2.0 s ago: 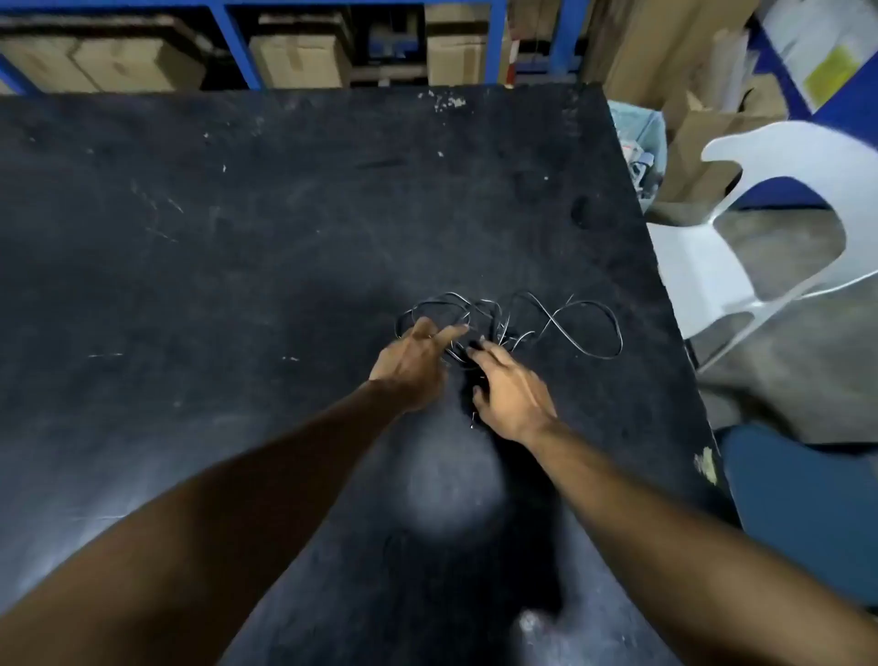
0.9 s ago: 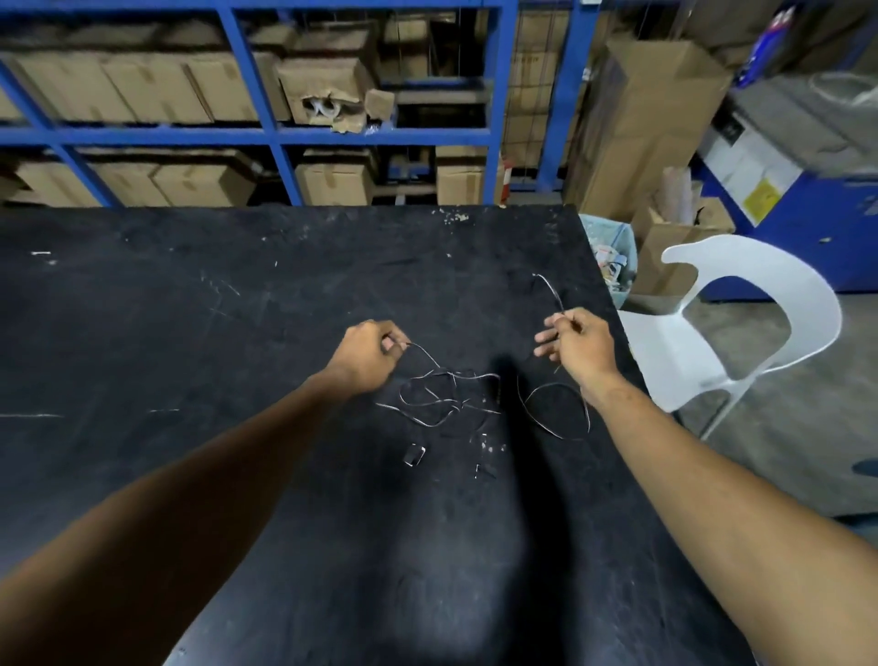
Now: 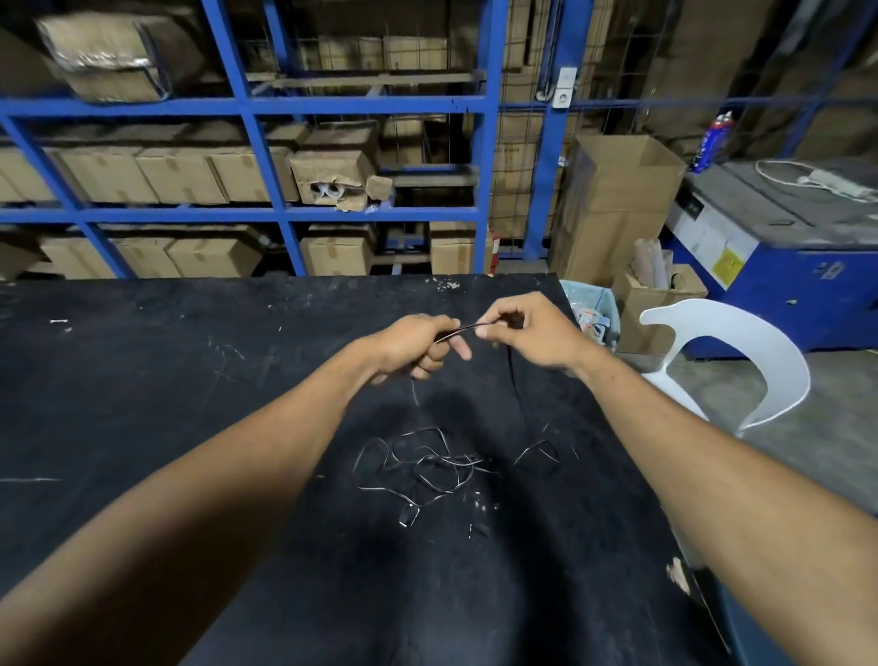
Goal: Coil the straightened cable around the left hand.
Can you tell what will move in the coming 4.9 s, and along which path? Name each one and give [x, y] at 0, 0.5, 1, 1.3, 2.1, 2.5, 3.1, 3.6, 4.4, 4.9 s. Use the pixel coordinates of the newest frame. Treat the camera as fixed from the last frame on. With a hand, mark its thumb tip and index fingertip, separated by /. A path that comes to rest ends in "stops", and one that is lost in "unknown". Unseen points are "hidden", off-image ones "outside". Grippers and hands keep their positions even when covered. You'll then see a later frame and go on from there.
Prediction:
thin black cable: [460, 460] [442, 461] [440, 463] [436, 467] [472, 493] [475, 497] [472, 453] [471, 409] [453, 392] [444, 388]
left hand: [456, 319]/[462, 351] [436, 303]/[467, 304] [399, 232]/[435, 228] [347, 182]/[382, 172] [422, 274]/[445, 305] [420, 258]/[455, 255] [369, 196]/[390, 175] [384, 250]/[414, 241] [359, 166]/[408, 156] [374, 207]/[403, 218]
right hand: [479, 335]/[479, 336] [470, 276]/[467, 268] [452, 295]/[435, 296] [436, 337]/[417, 336] [453, 247]/[457, 251] [451, 231]/[446, 239] [398, 306]/[382, 302] [381, 274]/[387, 281] [410, 277]/[389, 275] [383, 274]/[384, 279]

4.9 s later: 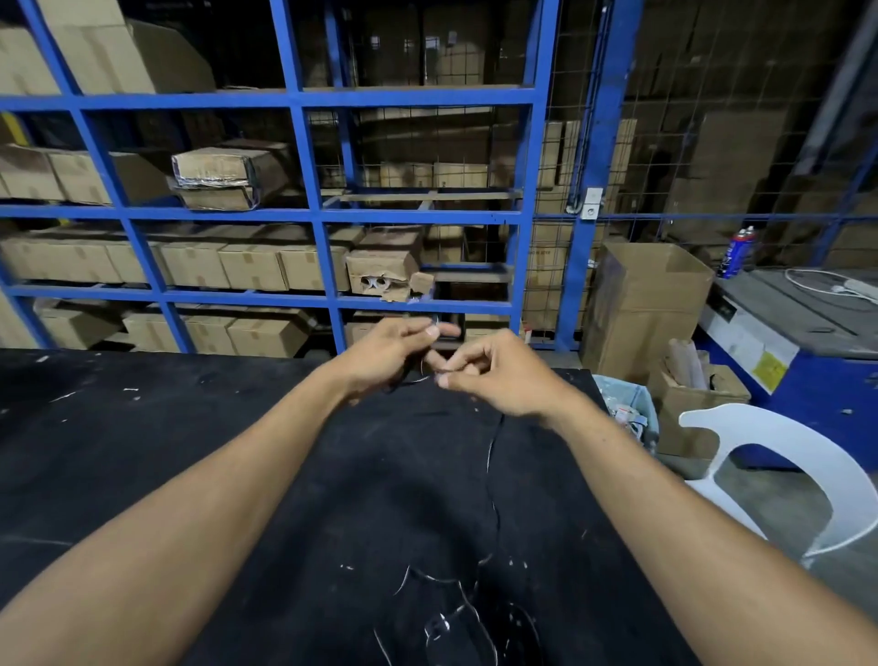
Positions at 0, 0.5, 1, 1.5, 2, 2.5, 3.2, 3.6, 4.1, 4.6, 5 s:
thin black cable: [491, 488] [514, 493] [478, 489] [511, 488] [462, 357] [424, 370] [455, 353] [444, 334] [433, 389] [439, 371] [409, 345]
left hand: [438, 323]/[461, 332] [449, 331]/[482, 362] [417, 264]/[435, 278] [452, 325]/[453, 357] [425, 275]/[455, 297] [400, 255]/[421, 279] [450, 328]/[455, 372] [419, 258]/[459, 262] [433, 298]/[446, 324] [437, 355]/[426, 400] [408, 296]/[384, 328]
right hand: [442, 379]/[442, 384] [468, 337]/[472, 329] [450, 375]/[431, 370] [450, 362]/[448, 371] [484, 305]/[478, 299] [436, 387]/[424, 376] [472, 320]/[482, 328] [469, 330]/[454, 343] [433, 421]/[417, 403] [504, 355]/[493, 338] [524, 361]/[533, 370]

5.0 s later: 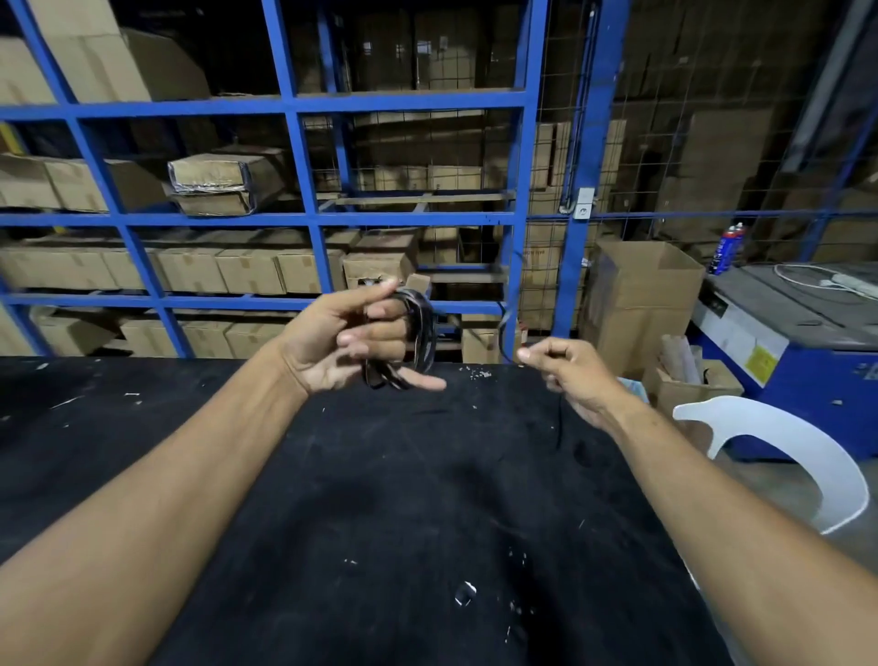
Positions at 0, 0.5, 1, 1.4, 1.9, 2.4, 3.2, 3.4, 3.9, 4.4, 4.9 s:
thin black cable: [409, 339] [443, 312] [420, 306] [395, 329] [419, 353] [407, 323] [426, 362] [417, 339] [376, 322] [432, 373] [428, 341]
left hand: [407, 292]/[385, 321] [437, 258]/[424, 283] [400, 248]/[439, 248] [407, 293]/[427, 309] [432, 315]/[477, 336] [407, 277]/[438, 283] [431, 318]/[474, 342] [409, 289]/[455, 297] [373, 280]/[402, 291] [444, 328]/[473, 365] [408, 293]/[448, 298]
right hand: [519, 354]/[527, 362] [510, 329]/[477, 348] [459, 355]/[446, 347] [429, 366]/[423, 385] [469, 304]/[464, 301] [434, 392]/[424, 400] [465, 320]/[459, 318] [464, 340]/[453, 327] [416, 366]/[405, 386] [460, 317]/[463, 316] [463, 383]/[446, 380]

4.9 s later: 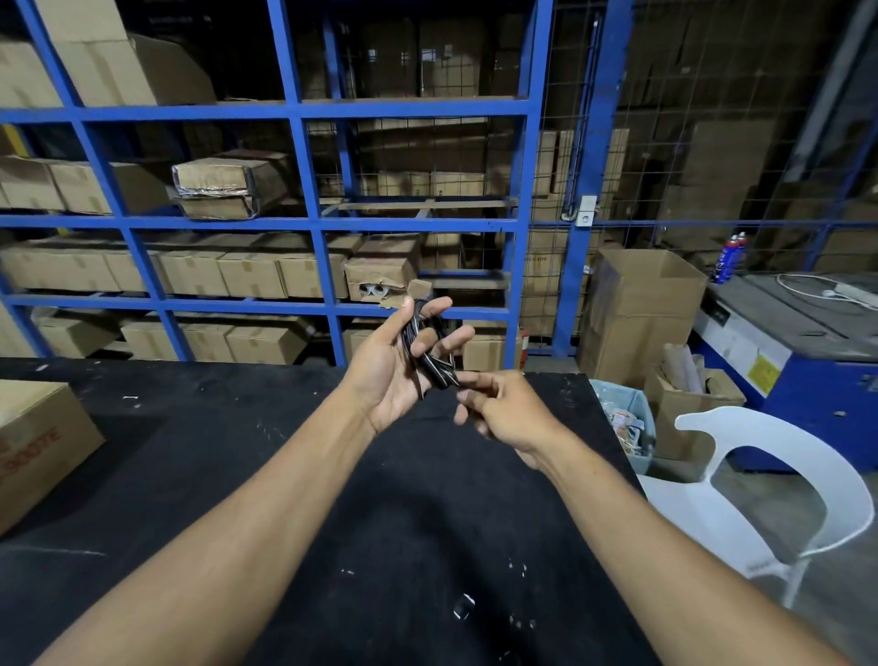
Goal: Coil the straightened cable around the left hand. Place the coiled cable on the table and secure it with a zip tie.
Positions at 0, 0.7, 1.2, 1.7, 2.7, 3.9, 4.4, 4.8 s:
thin black cable: [429, 350] [438, 379] [466, 407] [458, 400] [451, 454] [398, 604] [418, 544] [411, 513]
black tie with shiny end: [464, 606] [464, 606] [464, 606] [464, 606] [464, 606] [454, 573] [459, 522] [454, 493]
left hand: [411, 302]/[451, 308] [436, 342]/[460, 348] [474, 366]/[471, 395] [450, 358]/[451, 384] [449, 405]/[427, 433] [433, 582]/[413, 573] [449, 532]/[449, 527] [438, 495]/[442, 497]
right hand: [465, 393]/[448, 390] [445, 399]/[455, 394] [442, 413]/[462, 337] [476, 389]/[474, 365] [466, 447]/[466, 428] [452, 592]/[458, 581] [461, 522]/[462, 531] [460, 504]/[457, 500]

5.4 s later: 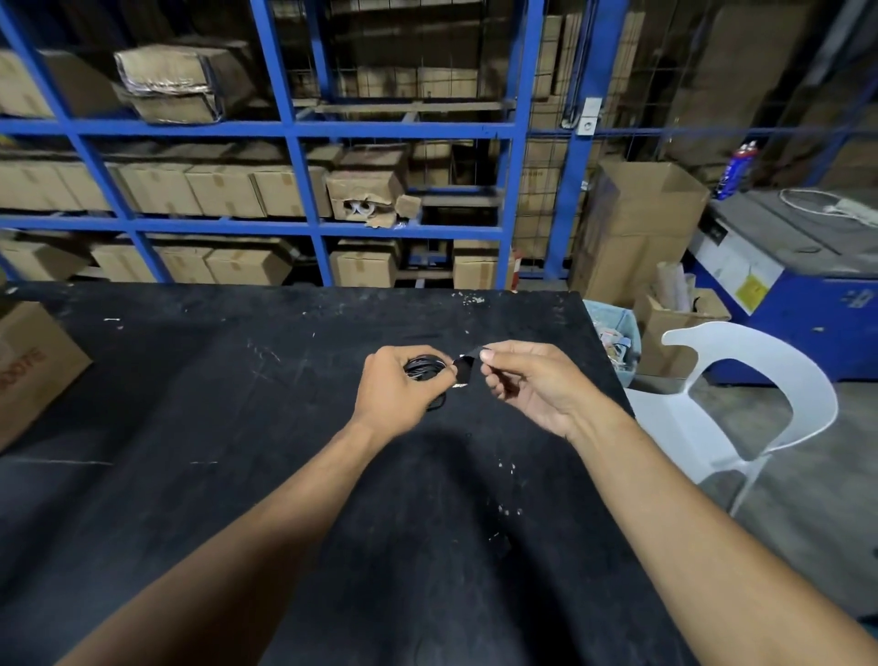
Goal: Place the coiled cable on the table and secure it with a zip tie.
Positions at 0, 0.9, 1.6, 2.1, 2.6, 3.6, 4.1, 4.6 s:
thin black cable: [425, 379] [440, 373] [460, 368] [471, 367] [476, 381] [481, 389] [471, 356] [464, 356]
black tie with shiny end: [464, 369] [467, 359] [463, 327] [481, 320] [487, 334] [488, 335] [451, 308] [439, 314]
left hand: [449, 372]/[453, 374] [421, 323]/[428, 342] [443, 326]/[456, 336] [461, 324]/[466, 337] [467, 337]/[471, 352] [486, 347]/[479, 358] [451, 316]/[445, 338] [439, 324]/[449, 332]
right hand: [479, 361]/[474, 356] [484, 363]/[495, 365] [476, 361]/[475, 354] [489, 355]/[486, 344] [497, 339]/[497, 339] [495, 337]/[496, 317] [480, 357]/[487, 371] [479, 358]/[482, 367]

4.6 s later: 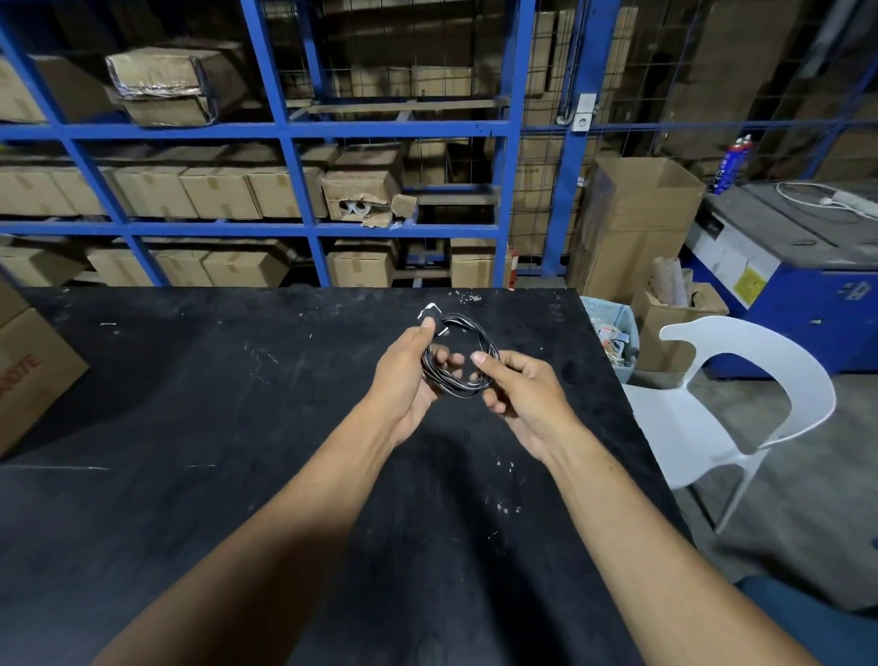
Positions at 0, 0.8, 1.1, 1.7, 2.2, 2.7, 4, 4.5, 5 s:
thin black cable: [458, 356] [467, 344] [478, 382] [468, 401] [437, 460] [432, 511] [470, 413] [481, 413] [494, 428]
black tie with shiny end: [431, 314] [429, 352] [445, 405] [472, 450] [431, 503] [427, 553] hidden hidden [490, 471]
small black tie: [498, 544] [498, 544] [498, 544] [498, 544] [498, 544] [504, 537] [482, 430] [493, 418] [504, 423]
left hand: [432, 324]/[443, 332] [415, 352]/[431, 347] [481, 332]/[477, 338] [467, 353]/[458, 383] [436, 421]/[424, 443] [434, 468]/[422, 493] [448, 382]/[452, 416] [469, 387]/[464, 419] [481, 388]/[491, 418]
right hand: [473, 358]/[476, 367] [488, 339]/[491, 341] [486, 363]/[482, 360] [475, 385]/[490, 377] [544, 501]/[532, 502] [499, 555]/[501, 543] [487, 432]/[487, 431] [502, 425]/[503, 422] [513, 431]/[512, 427]

